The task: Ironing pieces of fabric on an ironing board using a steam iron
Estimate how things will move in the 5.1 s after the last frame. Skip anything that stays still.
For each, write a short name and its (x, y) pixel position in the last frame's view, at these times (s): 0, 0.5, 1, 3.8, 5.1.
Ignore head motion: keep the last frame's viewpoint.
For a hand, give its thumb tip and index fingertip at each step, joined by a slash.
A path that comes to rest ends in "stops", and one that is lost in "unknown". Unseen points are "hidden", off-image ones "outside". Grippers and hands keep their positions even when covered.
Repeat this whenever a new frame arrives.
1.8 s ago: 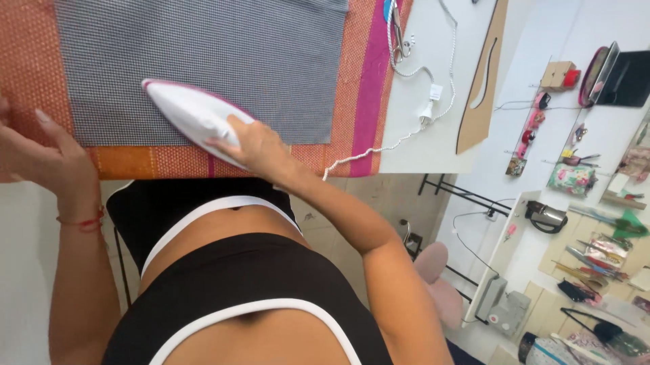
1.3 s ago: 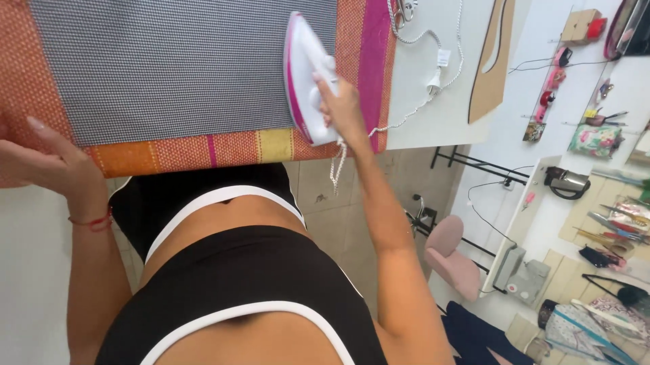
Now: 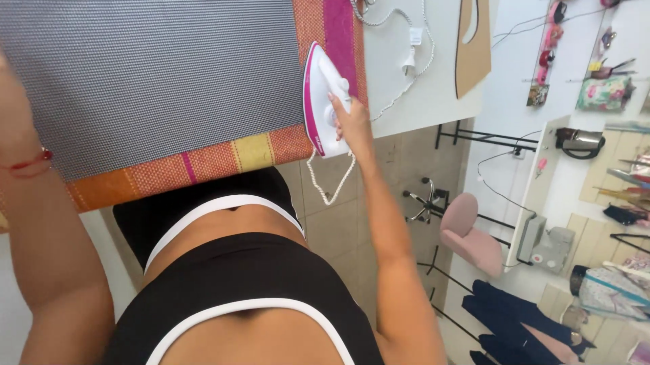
white and pink steam iron: (327, 99) (344, 109) (344, 109) (344, 109) (352, 121)
gray checked fabric piece: (157, 76) (158, 64) (168, 88) outside (467, 112)
right hand: (328, 96)/(336, 105) outside outside outside (369, 128)/(355, 117)

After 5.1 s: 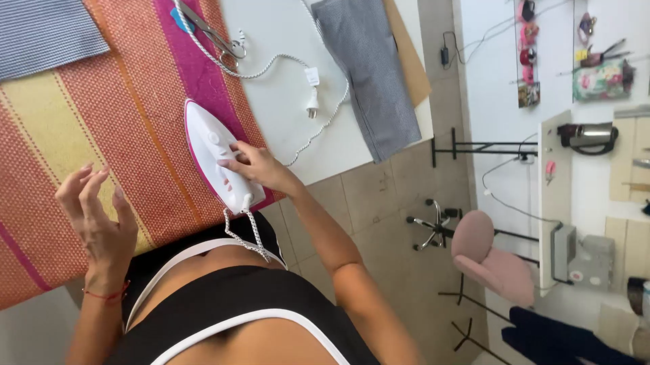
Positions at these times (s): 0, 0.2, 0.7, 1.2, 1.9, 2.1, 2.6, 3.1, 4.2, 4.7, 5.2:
white and pink steam iron: (220, 157) (221, 157) (240, 96) (253, 114) (252, 113) (242, 91) stops
left hand: (113, 185)/(105, 171) (114, 184)/(109, 170) (90, 165)/(87, 147) (182, 121)/(167, 114) (173, 125)/(162, 100) (174, 114)/(166, 107) (248, 273)/(254, 269) (397, 245)/(401, 246) (508, 90)/(506, 87) (391, 75)/(380, 72) outside
right hand: (223, 163)/(223, 153) (212, 161)/(220, 162) (236, 134)/(243, 105) (240, 146)/(253, 126) (241, 154)/(282, 128) (261, 177)/(298, 157) (229, 263)/(227, 261) (377, 252)/(367, 251) (544, 104)/(536, 115) (473, 8)/(473, 18) outside

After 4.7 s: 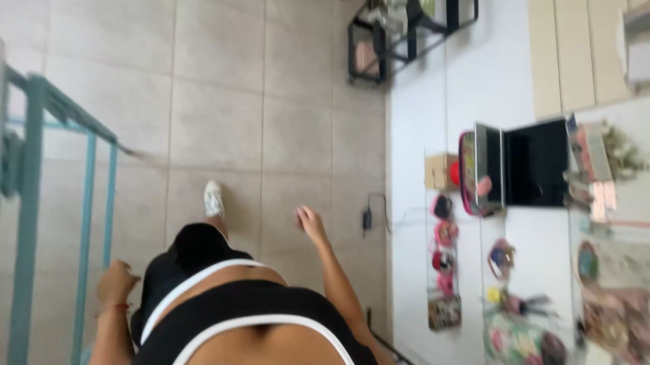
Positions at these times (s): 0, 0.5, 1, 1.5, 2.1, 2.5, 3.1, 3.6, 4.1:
gray checked fabric piece: hidden hidden hidden outside outside outside (316, 122) outside outside
left hand: (143, 275)/(129, 265) (137, 17)/(135, 6) outside outside outside outside (323, 118)/(318, 127) outside outside
right hand: (297, 208)/(296, 220) (294, 132)/(290, 138) outside outside outside outside (264, 128)/(263, 137) outside outside

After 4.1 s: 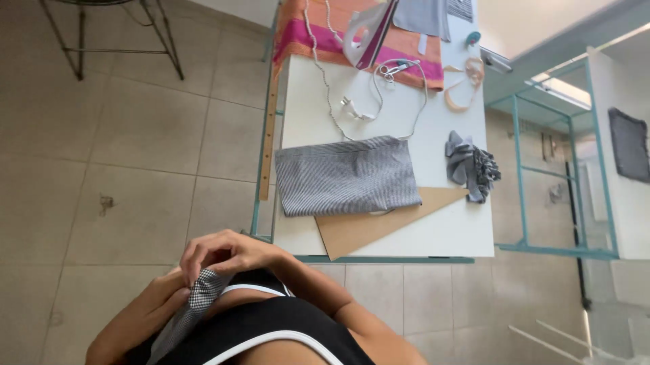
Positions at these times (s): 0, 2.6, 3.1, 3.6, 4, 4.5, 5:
white and pink steam iron: (370, 33) (370, 33) (391, 39) (371, 4) outside outside outside
gray checked fabric piece: (193, 309) hidden outside outside outside outside outside
right hand: (212, 273)/(197, 281) (351, 30)/(349, 31) (376, 40)/(378, 55) (369, 8)/(367, 25) outside outside outside

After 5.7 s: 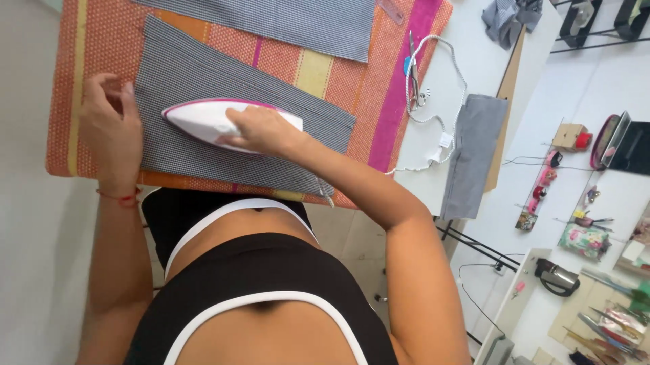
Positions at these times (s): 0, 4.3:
white and pink steam iron: (229, 124) (333, 136)
right hand: (219, 142)/(233, 128) (335, 142)/(336, 130)

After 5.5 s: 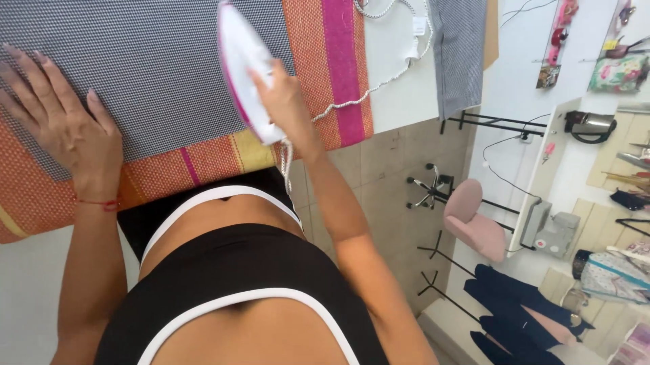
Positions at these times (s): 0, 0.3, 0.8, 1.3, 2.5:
white and pink steam iron: (251, 73) (256, 71) (271, 63) (91, 81) (53, 62)
left hand: (91, 87)/(41, 56) (75, 88)/(21, 64) (60, 94)/(9, 70) outside outside
right hand: (250, 75)/(260, 70) (256, 68)/(266, 57) (266, 60)/(276, 56) (69, 93)/(93, 73) (37, 75)/(53, 40)

